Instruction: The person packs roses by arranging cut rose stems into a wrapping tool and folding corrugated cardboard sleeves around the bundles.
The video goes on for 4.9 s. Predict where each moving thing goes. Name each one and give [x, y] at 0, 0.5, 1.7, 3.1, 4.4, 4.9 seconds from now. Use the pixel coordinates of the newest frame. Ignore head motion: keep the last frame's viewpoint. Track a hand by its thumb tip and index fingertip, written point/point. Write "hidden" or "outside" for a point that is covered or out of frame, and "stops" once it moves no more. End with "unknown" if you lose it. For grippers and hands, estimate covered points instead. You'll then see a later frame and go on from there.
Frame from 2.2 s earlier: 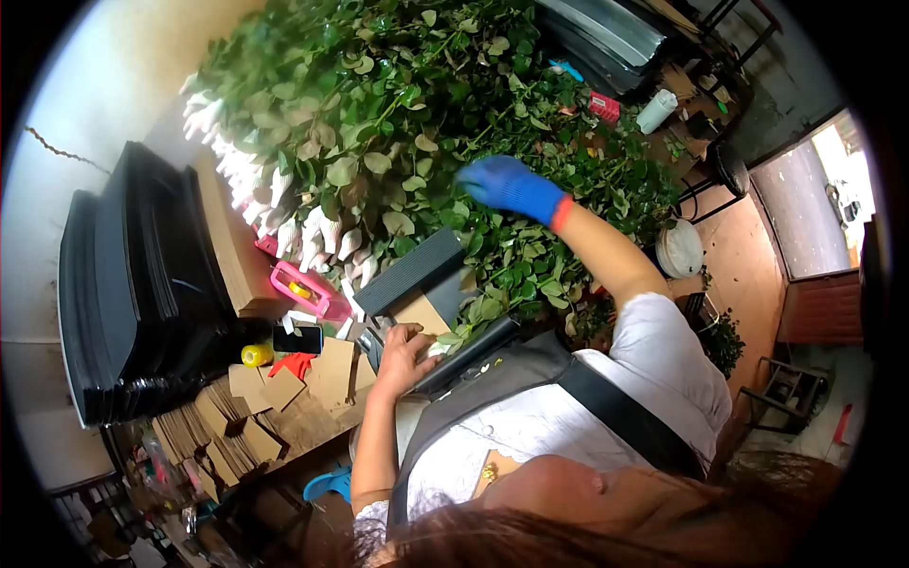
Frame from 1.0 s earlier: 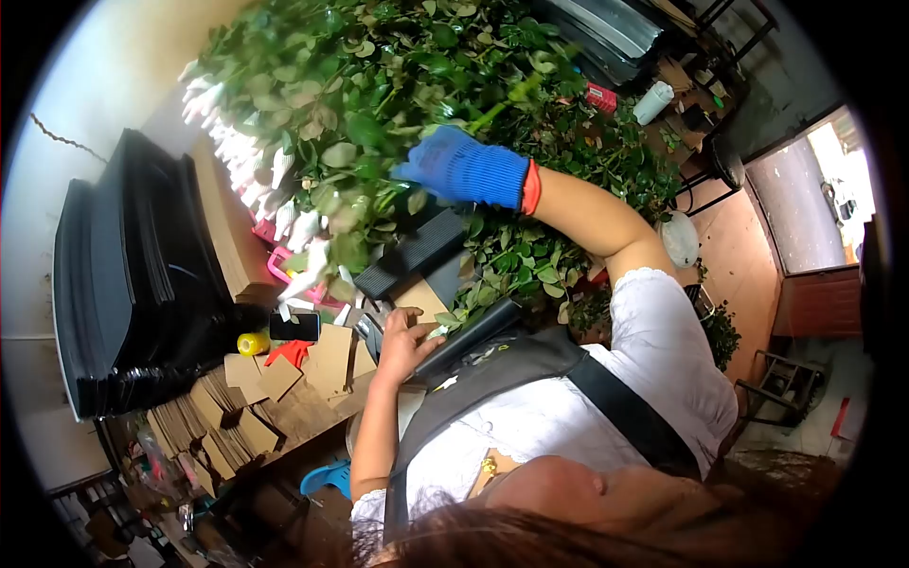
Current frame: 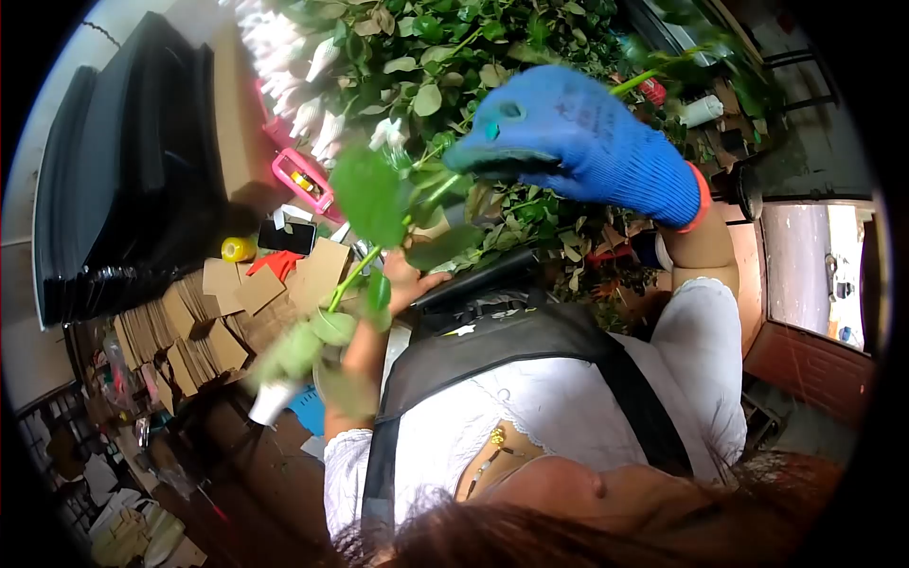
long-stemmed rose: [462, 173] [552, 208] hidden hidden hidden hidden
long-stemmed rose: hidden hidden [532, 181] [546, 201] hidden hidden
left hand: [443, 276]/[440, 260] [444, 276]/[421, 223] [440, 254]/[423, 228] [437, 237]/[432, 227] [437, 241]/[423, 217] [437, 242]/[422, 218]
right hand: [496, 169]/[466, 154] [561, 200]/[556, 191] [548, 185]/[539, 174] [637, 142]/[637, 125] outside [484, 52]/[463, 46]

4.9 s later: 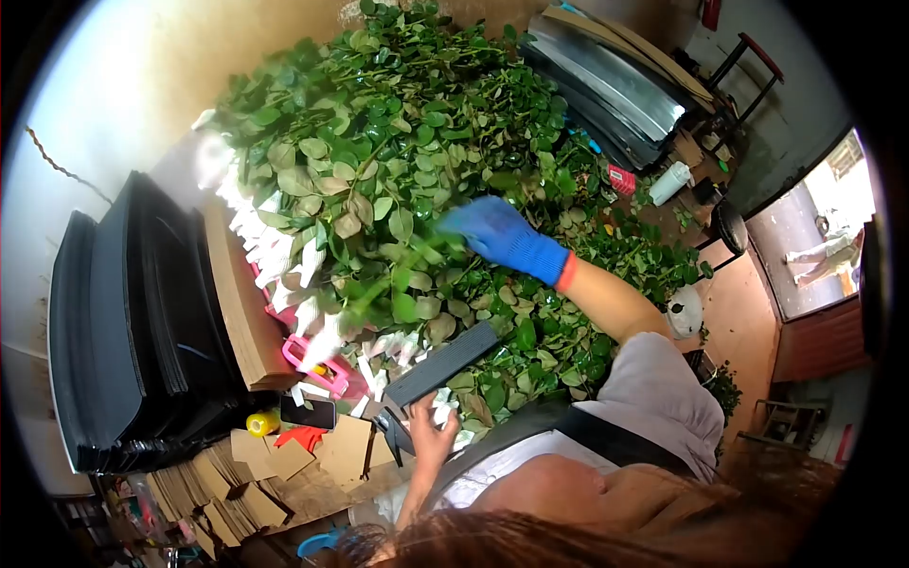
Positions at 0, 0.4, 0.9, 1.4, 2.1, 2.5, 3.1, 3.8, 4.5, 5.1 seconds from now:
long-stemmed rose: hidden hidden [399, 180] [444, 321] [510, 414] [505, 364] [507, 365] [500, 368] stops
white foam net sleeve: hidden hidden [295, 341] [330, 474] [436, 438] [433, 393] [379, 423] hidden hidden hidden
white foam net sleeve: hidden hidden hidden hidden hidden hidden [445, 426] [445, 426] [443, 425] [429, 449]
left hand: [452, 412]/[434, 394] [453, 412]/[434, 394] [453, 412]/[434, 394] [451, 412]/[436, 393] [458, 414]/[438, 392] [445, 407]/[430, 400] [397, 424]/[398, 426] [383, 432]/[388, 431] [438, 434]/[431, 441] [448, 450]/[433, 453]
right hand: [462, 230]/[440, 228] [444, 164]/[440, 155] [425, 188]/[411, 176] [461, 295]/[434, 295] [487, 429]/[466, 409] [456, 384]/[460, 373] [457, 388]/[459, 375] [462, 400]/[458, 376] [467, 412]/[455, 377] [475, 436]/[468, 424]

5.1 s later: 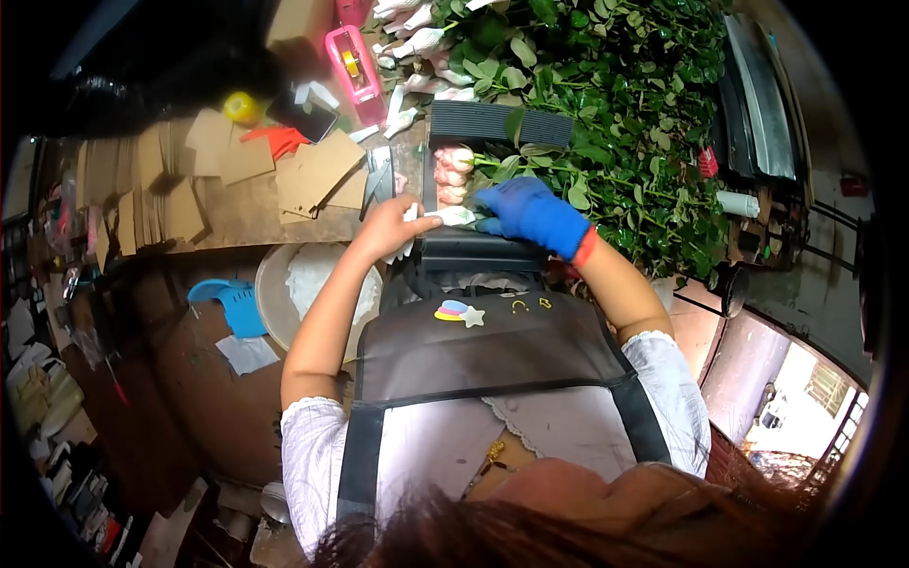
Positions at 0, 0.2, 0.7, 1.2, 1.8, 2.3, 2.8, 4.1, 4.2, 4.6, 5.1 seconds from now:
left hand: [437, 223]/[415, 219] [443, 212]/[427, 221] [370, 261]/[348, 245] [458, 229]/[437, 165] [459, 208]/[443, 168] [459, 193]/[447, 178] [465, 174]/[445, 164] [454, 177]/[440, 168] [457, 178]/[440, 168] [447, 177]/[440, 161] [477, 199]/[487, 163]
right hand: [481, 223]/[479, 208] [485, 218]/[486, 209] [482, 213]/[482, 212] [477, 199]/[478, 194] [478, 186]/[481, 184] [476, 179]/[486, 166] [476, 181]/[482, 169] [551, 247]/[557, 254] [543, 283]/[554, 289] [571, 220]/[563, 205] [498, 197]/[509, 176]

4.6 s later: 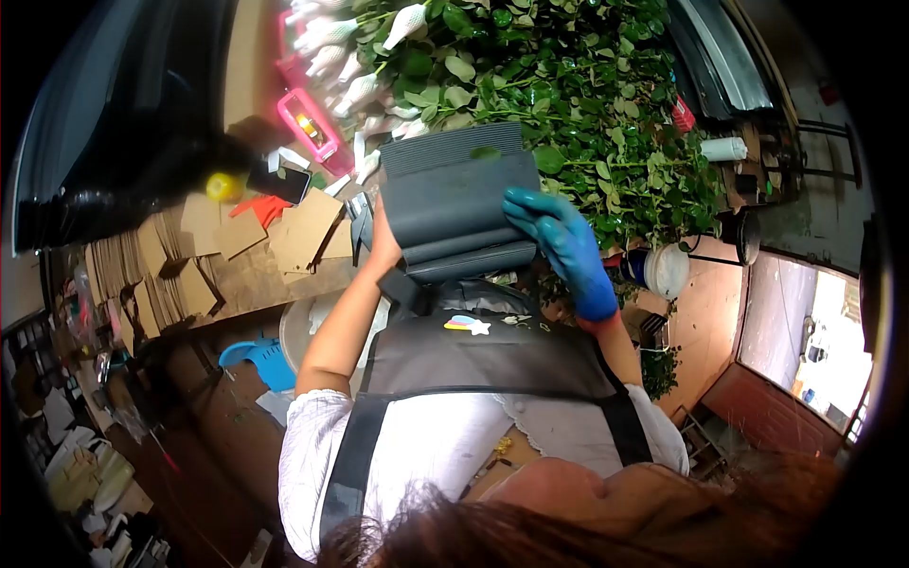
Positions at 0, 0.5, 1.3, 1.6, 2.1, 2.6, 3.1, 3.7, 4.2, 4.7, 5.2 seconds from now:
brown cardboard piece: hidden [303, 227] [300, 229] [342, 202] [372, 176] [442, 217] [446, 207] stops
brown cardboard piece: hidden hidden hidden [366, 201] [341, 203] stops
long-stemmed rose: hidden hidden hidden hidden hidden hidden hidden [570, 55] [530, 143] [569, 219] [568, 230]
left hand: [420, 209]/[412, 195] [446, 225]/[446, 190] [449, 222]/[451, 184] [451, 229]/[450, 202] [454, 231]/[448, 204] [406, 223]/[408, 198] [434, 226]/[433, 219] [434, 226]/[435, 218] [438, 238]/[433, 212] [444, 259]/[409, 180] [444, 257]/[440, 238]
right hand: [528, 227]/[519, 214] [470, 216]/[476, 193] [320, 224]/[312, 223] [389, 199]/[381, 186] [404, 179]/[406, 162] [465, 215]/[476, 215] [526, 99]/[514, 83] [575, 61]/[571, 44] [552, 133]/[522, 123] [583, 229]/[573, 217] [543, 129]/[540, 117]

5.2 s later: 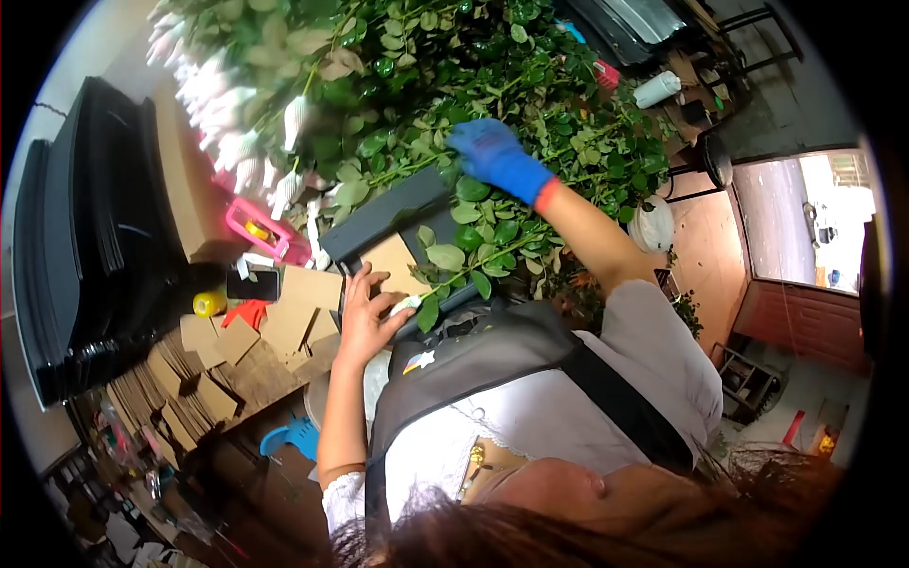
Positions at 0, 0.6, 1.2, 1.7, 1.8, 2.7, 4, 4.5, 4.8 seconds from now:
long-stemmed rose: hidden [442, 127] [408, 130] [346, 145] [355, 191] [501, 241] [501, 241] [501, 241] hidden
long-stemmed rose: hidden hidden hidden hidden hidden hidden [487, 112] [501, 123] [510, 203]
right hand: [460, 157]/[454, 147] [456, 130]/[439, 128] [429, 122]/[415, 103] [392, 118]/[363, 106] [409, 173]/[369, 171] [511, 196]/[502, 183] [543, 110]/[519, 90] [600, 133]/[596, 114] [577, 169]/[560, 159]

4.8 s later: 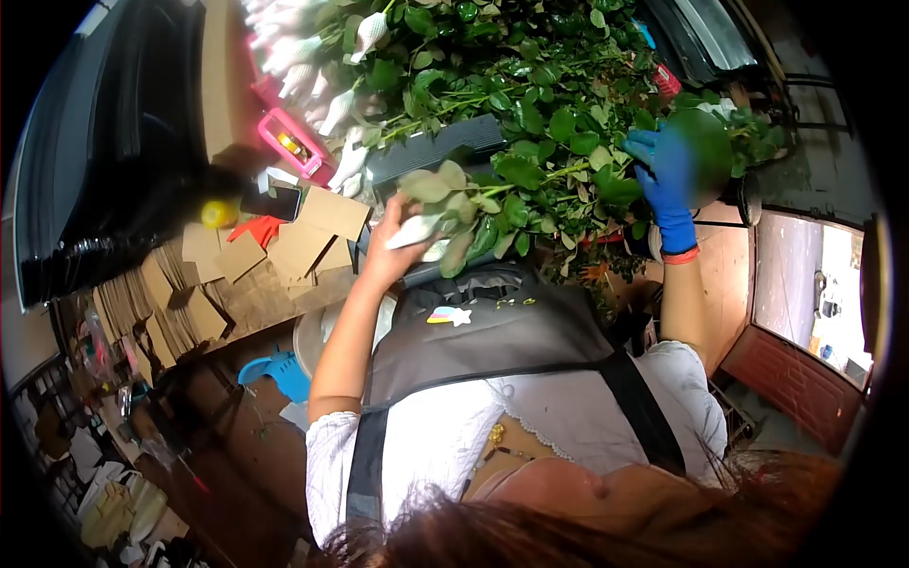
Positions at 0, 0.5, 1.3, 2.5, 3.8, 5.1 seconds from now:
long-stemmed rose: [568, 170] [555, 186] [548, 195] hidden hidden hidden
long-stemmed rose: hidden hidden [505, 132] [553, 163] [547, 154] hidden
long-stemmed rose: hidden hidden hidden hidden [572, 42] [553, 163]
left hand: [436, 236]/[412, 192] [438, 237]/[430, 207] [435, 219]/[428, 210] [431, 218]/[408, 184] [433, 214]/[420, 182] [428, 219]/[410, 182]
right hand: [640, 157]/[629, 142] [607, 193]/[606, 162] [505, 138]/[500, 135] [618, 158]/[597, 146] [640, 54]/[621, 34] [612, 165]/[595, 147]

